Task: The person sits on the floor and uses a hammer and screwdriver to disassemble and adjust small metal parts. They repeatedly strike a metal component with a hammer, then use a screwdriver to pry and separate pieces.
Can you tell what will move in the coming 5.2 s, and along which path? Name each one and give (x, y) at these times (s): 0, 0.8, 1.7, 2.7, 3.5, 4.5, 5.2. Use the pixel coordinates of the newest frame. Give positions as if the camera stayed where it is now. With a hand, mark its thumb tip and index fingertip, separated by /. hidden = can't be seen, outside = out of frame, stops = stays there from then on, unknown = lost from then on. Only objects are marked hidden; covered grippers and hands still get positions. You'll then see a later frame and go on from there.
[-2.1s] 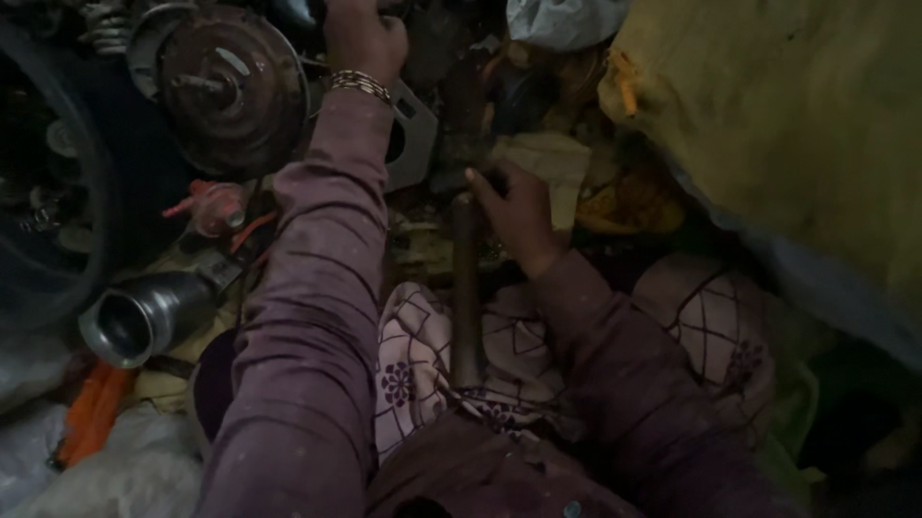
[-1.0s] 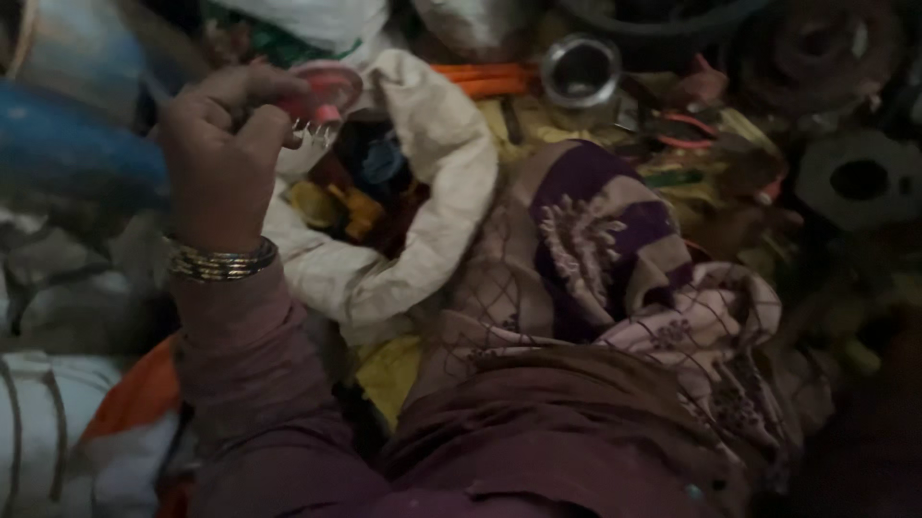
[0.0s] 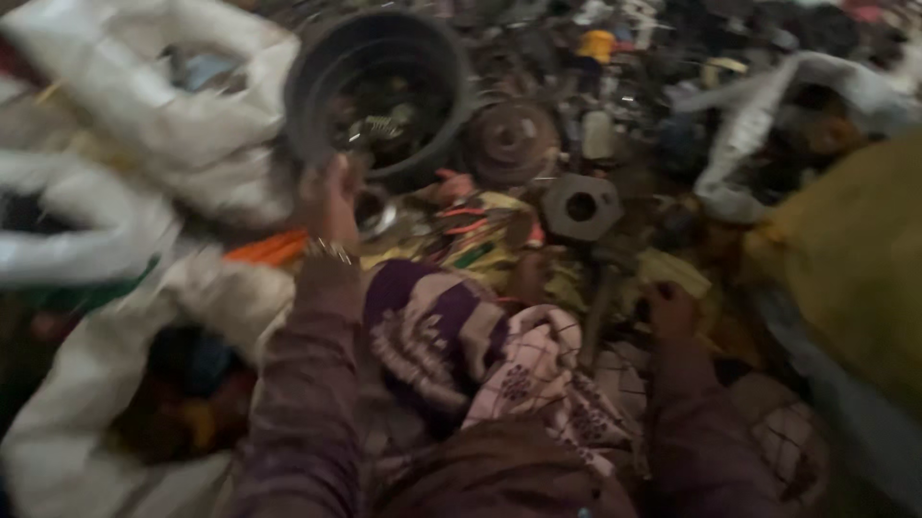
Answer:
red regulator body: hidden (516, 248) (615, 322) (620, 313) (614, 300) (627, 303) (597, 286)
left hand: (351, 163)/(351, 166) (513, 246)/(497, 256) (605, 300)/(601, 271) (609, 329)/(613, 320) (614, 345)/(618, 324) (452, 198)/(470, 190) (557, 262)/(556, 261)
right hand: (642, 277)/(652, 280) (611, 279)/(609, 287) (646, 282)/(599, 269) (649, 278)/(607, 266) (647, 283)/(614, 268) (646, 275)/(625, 262) (622, 294)/(609, 284)

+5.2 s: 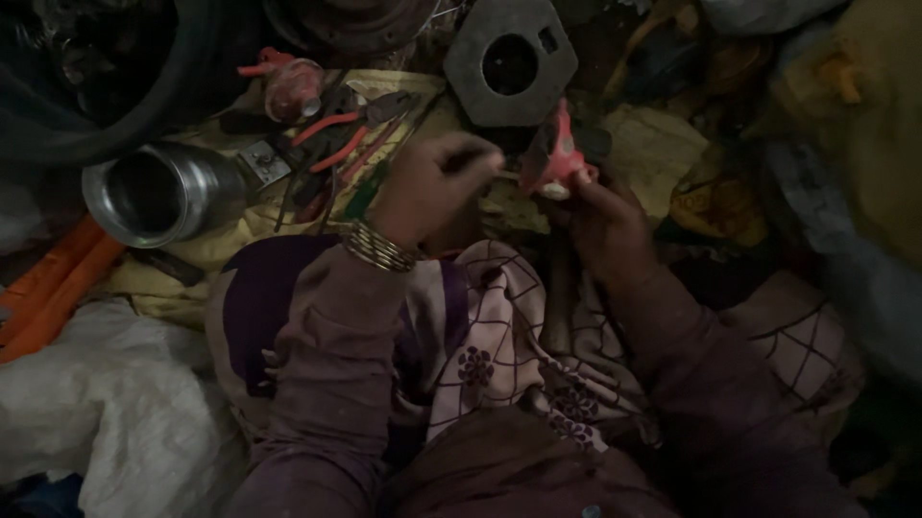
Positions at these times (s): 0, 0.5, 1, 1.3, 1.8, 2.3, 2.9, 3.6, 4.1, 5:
wooden-handled hammer: (562, 245) (562, 245) (562, 245) (562, 245) (557, 223) (565, 217) (576, 217) (424, 144) (499, 132) (478, 142)
red regulator body: (553, 158) (544, 165) (469, 99) (407, 66) (472, 93) (471, 115) (464, 115) (473, 120) stops
left hand: (495, 162)/(492, 153) (537, 213)/(527, 125) (459, 119)/(466, 83) (430, 94)/(433, 111) (465, 123)/(464, 96) (449, 134)/(443, 101) (485, 146)/(447, 146) (499, 145)/(453, 150) (499, 148)/(446, 153) (498, 145)/(442, 152)
right hand: (590, 172)/(570, 157) (594, 164)/(546, 165) (607, 159)/(597, 151) (591, 174)/(600, 165) (581, 175)/(564, 178) (576, 175)/(565, 178) (580, 177)/(570, 182) (563, 170)/(586, 83) (568, 179)/(606, 112) (552, 192)/(565, 126)

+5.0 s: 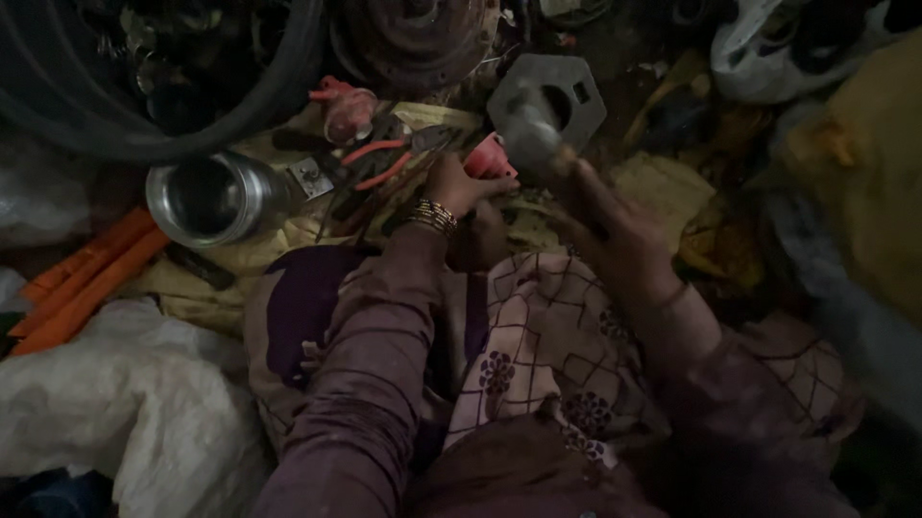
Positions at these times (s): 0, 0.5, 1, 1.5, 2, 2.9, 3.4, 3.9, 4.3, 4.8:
wooden-handled hammer: (565, 173) (591, 152) (603, 155) (617, 257) (586, 278) stops
red regulator body: (490, 158) (490, 156) (485, 156) (338, 202) hidden hidden hidden hidden hidden hidden
flat grey metal piece: hidden outside outside outside outside hidden hidden hidden (517, 129) (520, 150)
left hand: (513, 183)/(461, 185) (516, 178)/(461, 181) (511, 176)/(485, 164) (374, 226)/(319, 185) (16, 468)/outside (472, 148)/(474, 137) (499, 152)/(501, 149) (488, 157)/(493, 152) (501, 149)/(480, 169) (523, 146)/(487, 170)
right hand: (567, 227)/(585, 169) (580, 207)/(606, 151) (581, 202)/(607, 135) (581, 215)/(603, 192) (572, 190)/(598, 176) (585, 225)/(599, 212) unknown

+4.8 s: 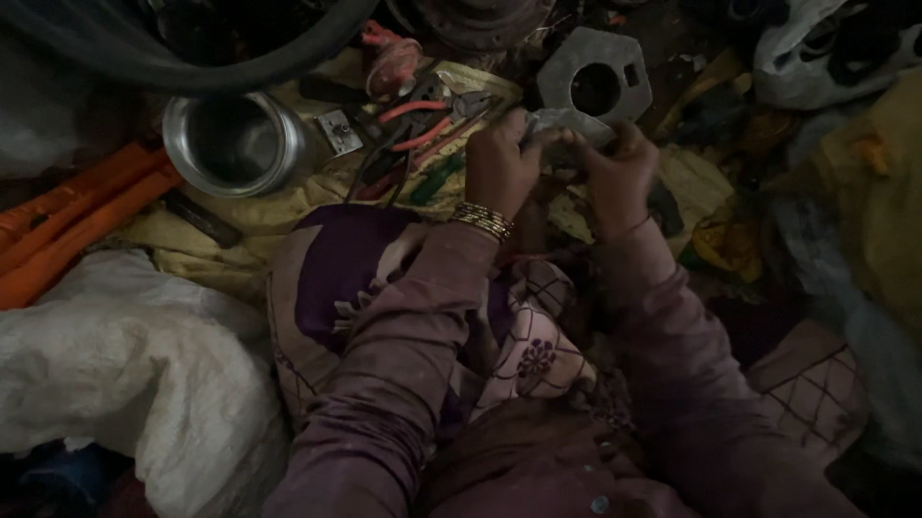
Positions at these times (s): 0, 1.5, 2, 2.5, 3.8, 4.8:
metal handle with black grip: hidden hidden hidden hidden (601, 121) (550, 104)
left hand: (556, 125)/(515, 146) (527, 137)/(506, 130) (535, 144)/(516, 157) (541, 134)/(513, 121) (527, 114)/(507, 65) (494, 131)/(484, 134)
right hand: (573, 131)/(589, 121) (569, 7)/outside unknown

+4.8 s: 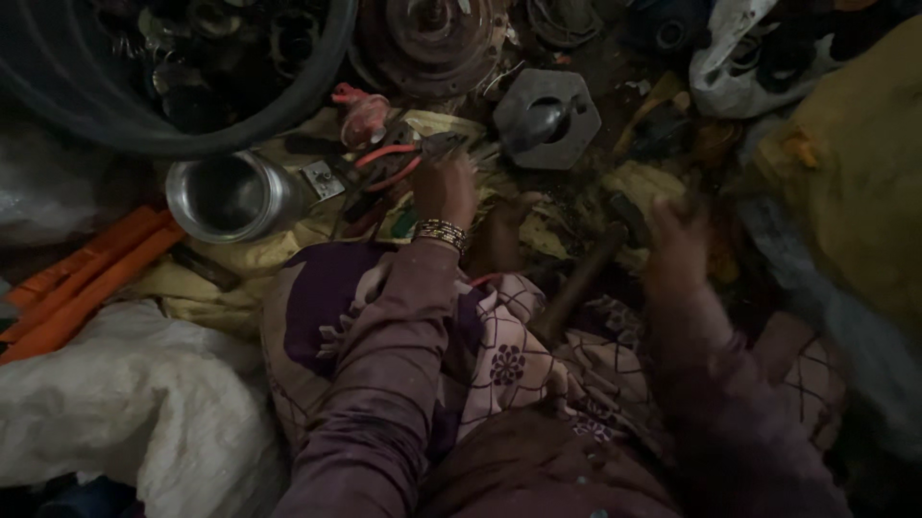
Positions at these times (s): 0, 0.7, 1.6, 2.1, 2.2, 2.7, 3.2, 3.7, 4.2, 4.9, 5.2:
wooden-handled hammer: (591, 269) (644, 217) (652, 132) (662, 139) (585, 160) (603, 154) (726, 112) (605, 145) (586, 144) (552, 171) (616, 143)
metal handle with black grip: (516, 137) (515, 144) (514, 146) (514, 152) (503, 157) (506, 155) (498, 148) (494, 147) (493, 149) (488, 143) (506, 144)
left hand: (468, 166)/(460, 170) (471, 167)/(464, 178) (469, 170)/(464, 176) (465, 177)/(460, 179) (464, 178)/(459, 183) (462, 181)/(451, 205) (480, 183)/(457, 204) (474, 179)/(447, 198) (476, 178)/(456, 193) (472, 162)/(470, 163) (497, 181)/(471, 155)
right hand: (656, 203)/(685, 181) (616, 231)/(638, 203) (603, 183)/(629, 127) (614, 194)/(660, 144) (572, 192)/(608, 138) (591, 191)/(614, 149) (653, 173)/(684, 135) (587, 203)/(623, 152) (568, 193)/(600, 134) (554, 217)/(579, 160) (594, 188)/(634, 148)

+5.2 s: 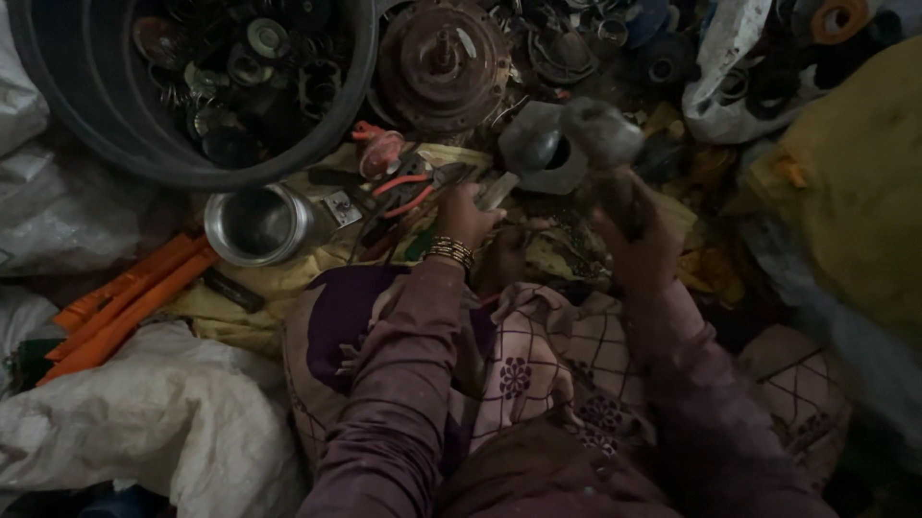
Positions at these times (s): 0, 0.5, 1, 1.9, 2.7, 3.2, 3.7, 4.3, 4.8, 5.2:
wooden-handled hammer: (612, 173) (573, 191) (619, 171) (629, 157) (624, 158) (583, 168) (575, 174) (572, 171) (609, 169) (629, 161)
left hand: (505, 208)/(480, 184) (479, 210)/(465, 221) (484, 204)/(469, 194) (474, 206)/(457, 220) (496, 203)/(468, 199) (490, 203)/(473, 189) (490, 225)/(470, 241) (490, 205)/(460, 228) stops
right hand: (597, 213)/(632, 176) (576, 229)/(595, 187) (598, 211)/(623, 171) (606, 202)/(627, 196) (606, 207)/(635, 164) (577, 212)/(600, 170) (570, 212)/(593, 172) (567, 210)/(593, 167) (586, 214)/(601, 182) (614, 209)/(640, 172)

